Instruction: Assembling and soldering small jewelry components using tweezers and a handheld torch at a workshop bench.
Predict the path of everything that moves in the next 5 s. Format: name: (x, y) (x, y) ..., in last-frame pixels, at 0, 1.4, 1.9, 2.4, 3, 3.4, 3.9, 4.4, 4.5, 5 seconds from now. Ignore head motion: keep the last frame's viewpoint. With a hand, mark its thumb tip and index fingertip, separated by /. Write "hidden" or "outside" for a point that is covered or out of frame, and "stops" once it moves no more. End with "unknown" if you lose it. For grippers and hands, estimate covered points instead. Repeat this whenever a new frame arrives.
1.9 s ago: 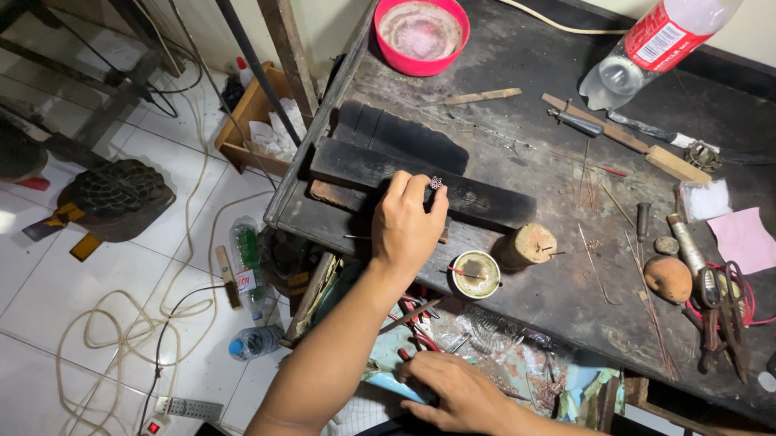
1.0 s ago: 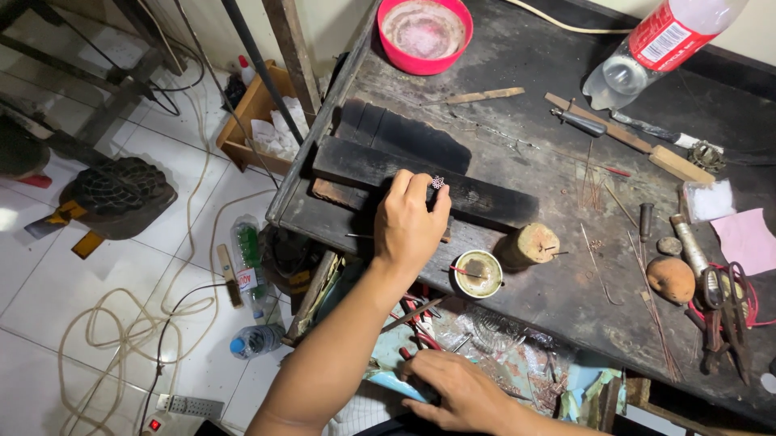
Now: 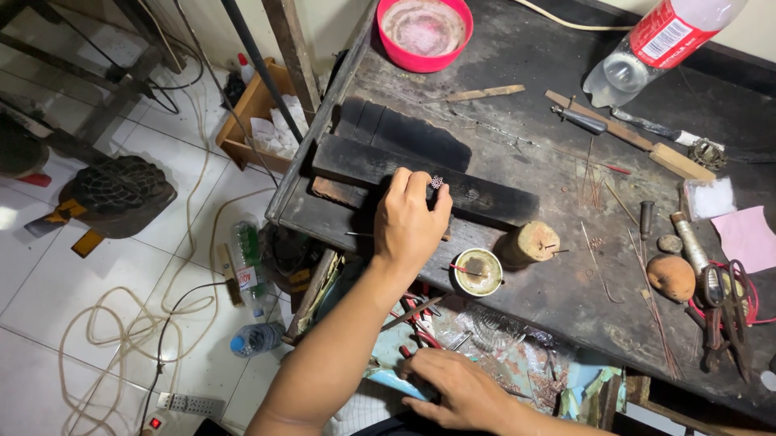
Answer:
bent metal soldering torch: hidden hidden hidden hidden (300, 250) (468, 279) (489, 271) (499, 260) (498, 257) (491, 267)
teal lighter: hidden hidden hidden hidden hidden hidden hidden (403, 346) (427, 371) (417, 351)
light blue workbench drawer: (470, 367) (470, 364) (471, 328) stops
left hand: (444, 188)/(426, 192) (437, 183)/(420, 174) (230, 96)/(228, 84) (263, 97)/(279, 98) (337, 309)/(344, 307) (402, 307)/(399, 294) (410, 309)/(380, 295) (434, 358)/(430, 329) (455, 374)/(441, 362) (450, 359)/(443, 342)
right hand: (401, 399)/(403, 378) (404, 396)/(414, 379) (435, 338)/(460, 342) (438, 332)/(463, 344) (431, 372)/(415, 305) (469, 341)/(455, 323) (485, 333)/(470, 320) (487, 326)/(470, 315) (482, 319)/(467, 309) (476, 326)/(461, 311)

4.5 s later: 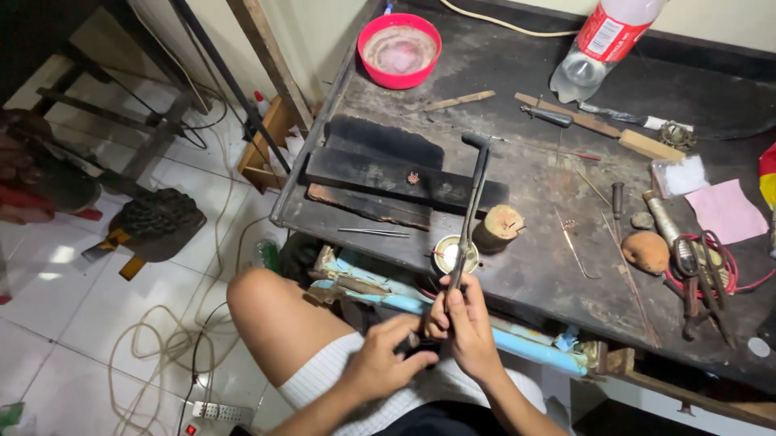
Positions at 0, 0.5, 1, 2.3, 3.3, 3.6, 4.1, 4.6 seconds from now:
bent metal soldering torch: (464, 240) (459, 250) (454, 284) (376, 246) stops
teal lighter: (407, 345) (400, 329) (416, 229) (379, 278) stops
left hand: (433, 348)/(420, 338) (429, 335)/(423, 320) (415, 199)/(423, 242) (367, 290)/(359, 259) (374, 288)/(374, 275) stops
right hand: (453, 295)/(441, 288) (448, 302)/(437, 291) (443, 342)/(463, 303) (404, 347)/(402, 296) (521, 237)/(525, 205) (507, 228)/(525, 188) (499, 234)/(526, 193) (498, 235)/(527, 195)

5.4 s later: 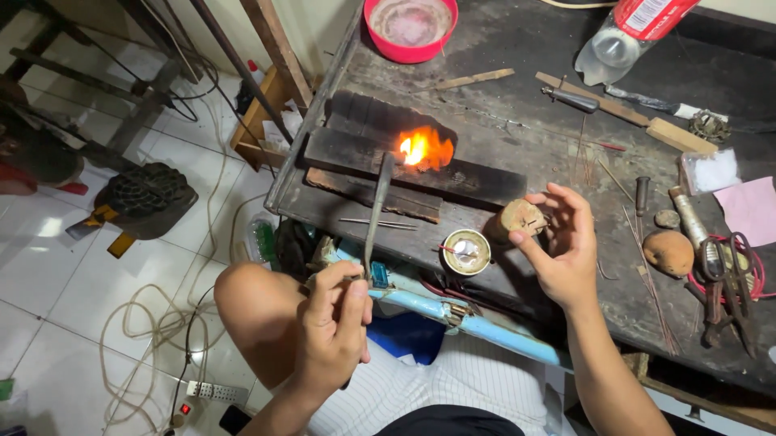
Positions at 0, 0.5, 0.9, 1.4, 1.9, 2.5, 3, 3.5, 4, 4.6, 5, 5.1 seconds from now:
bent metal soldering torch: (369, 246) (383, 252) (376, 248) (376, 248) (381, 254) (372, 248) (375, 250) (379, 249) (382, 251) (372, 248) (381, 250) (382, 250)

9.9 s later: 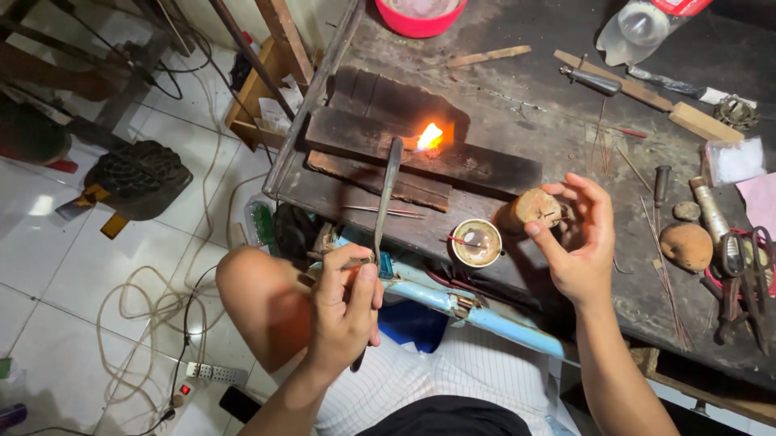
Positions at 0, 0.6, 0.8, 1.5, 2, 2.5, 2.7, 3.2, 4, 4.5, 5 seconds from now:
left hand: (368, 273)/(372, 257) (372, 281)/(373, 265) (380, 284)/(382, 267) (367, 269)/(370, 253) (366, 270)/(371, 255) (367, 268)/(370, 254) stops

